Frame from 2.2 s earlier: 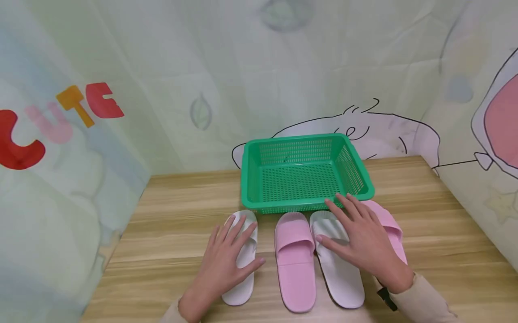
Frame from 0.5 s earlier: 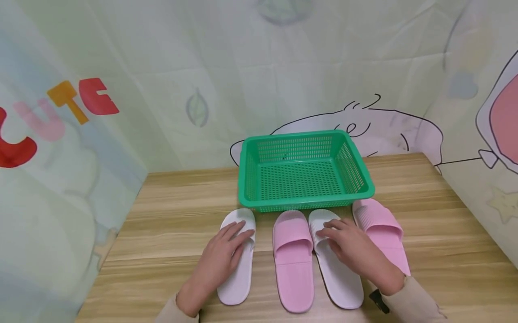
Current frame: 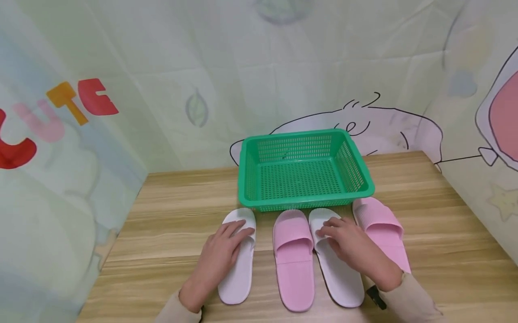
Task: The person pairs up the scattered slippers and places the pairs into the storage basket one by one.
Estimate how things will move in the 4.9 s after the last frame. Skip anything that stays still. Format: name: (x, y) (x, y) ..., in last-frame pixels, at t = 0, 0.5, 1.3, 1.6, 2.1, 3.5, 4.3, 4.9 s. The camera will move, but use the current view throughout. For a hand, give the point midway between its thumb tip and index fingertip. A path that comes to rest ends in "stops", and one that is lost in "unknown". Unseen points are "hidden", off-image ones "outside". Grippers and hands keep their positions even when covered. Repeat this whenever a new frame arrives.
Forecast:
white slipper: (238, 256) (238, 256) (238, 256) (238, 256) (237, 256) (234, 260) (237, 262) (253, 271)
left hand: (239, 234) (243, 232) (227, 232) (228, 232) (227, 233) (215, 248) (221, 256) (238, 268)

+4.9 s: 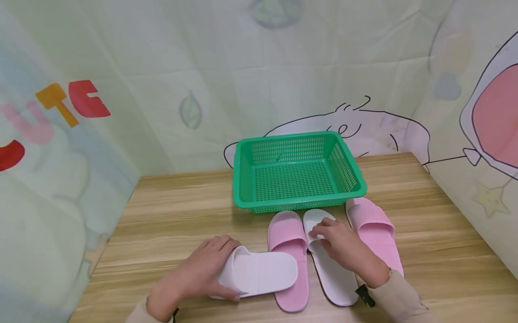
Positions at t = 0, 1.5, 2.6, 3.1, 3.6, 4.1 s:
white slipper: (249, 273) (255, 250) stops
left hand: (234, 270) (240, 246) stops
right hand: (306, 237) (310, 233) (322, 234) (328, 236) (326, 239) (324, 238)

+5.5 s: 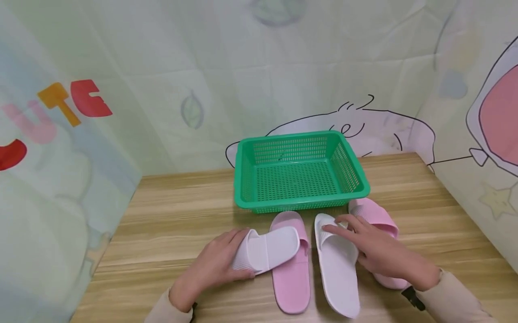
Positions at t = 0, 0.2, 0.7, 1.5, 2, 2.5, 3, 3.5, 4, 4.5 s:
white slipper: (258, 251) (258, 252) (258, 252) (258, 252) (258, 251) (259, 249) (261, 248) (263, 252) (268, 253) (271, 256)
white slipper: (338, 262) (334, 259) (330, 248) (331, 243) (328, 241) (326, 242) (322, 242) (319, 247) (316, 249) (312, 252)
left hand: (244, 249) (244, 249) (243, 249) (241, 248) (241, 248) (246, 246) (253, 245) (259, 247) (263, 249) (265, 252)
right hand: (331, 236) (326, 241) (328, 238) (332, 238) (330, 236) (326, 238) (323, 239) (319, 243) (317, 244) (310, 247)

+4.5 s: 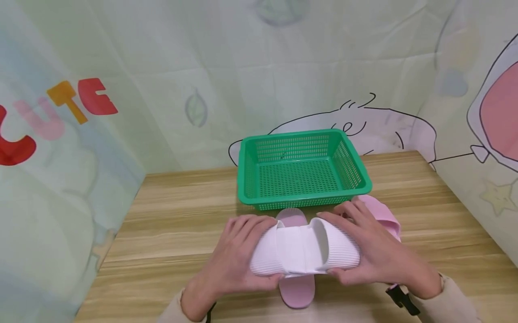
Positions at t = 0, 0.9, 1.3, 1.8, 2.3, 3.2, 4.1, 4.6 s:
white slipper: (275, 250) (280, 255) (284, 256) (286, 258) (287, 255) (297, 248) (310, 247) (310, 241)
white slipper: (316, 246) (310, 250) (307, 251) (307, 253) (309, 250) (320, 246) (333, 247) (332, 241)
left hand: (269, 247) (275, 253) (280, 256) (283, 256) (286, 254) (264, 226) (259, 213) (259, 213)
right hand: (313, 242) (300, 247) (293, 249) (290, 250) (294, 249) (308, 247) (324, 248) (324, 242)

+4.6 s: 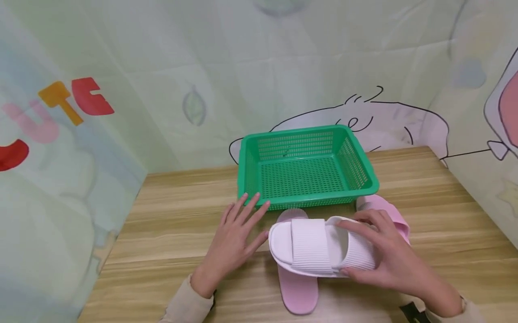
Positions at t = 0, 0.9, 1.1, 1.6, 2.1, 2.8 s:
white slipper: (312, 246) (303, 218) (299, 209) (293, 192) (283, 177) (277, 156)
white slipper: (336, 246) (328, 215) (323, 206) (316, 188) (306, 172) (300, 152)
right hand: (327, 247) (322, 217) (319, 210) (311, 190) (304, 175) (295, 152)

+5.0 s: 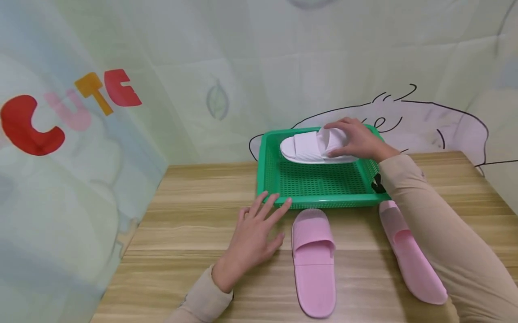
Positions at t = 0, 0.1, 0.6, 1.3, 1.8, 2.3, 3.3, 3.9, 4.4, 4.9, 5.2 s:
white slipper: (308, 147) (309, 150) (311, 164) stops
white slipper: (324, 145) (324, 147) (325, 161) stops
right hand: (316, 143) (316, 145) (315, 158) (320, 159) (320, 160) (320, 161) (319, 159) (326, 144) (331, 151) (345, 181) (355, 206)

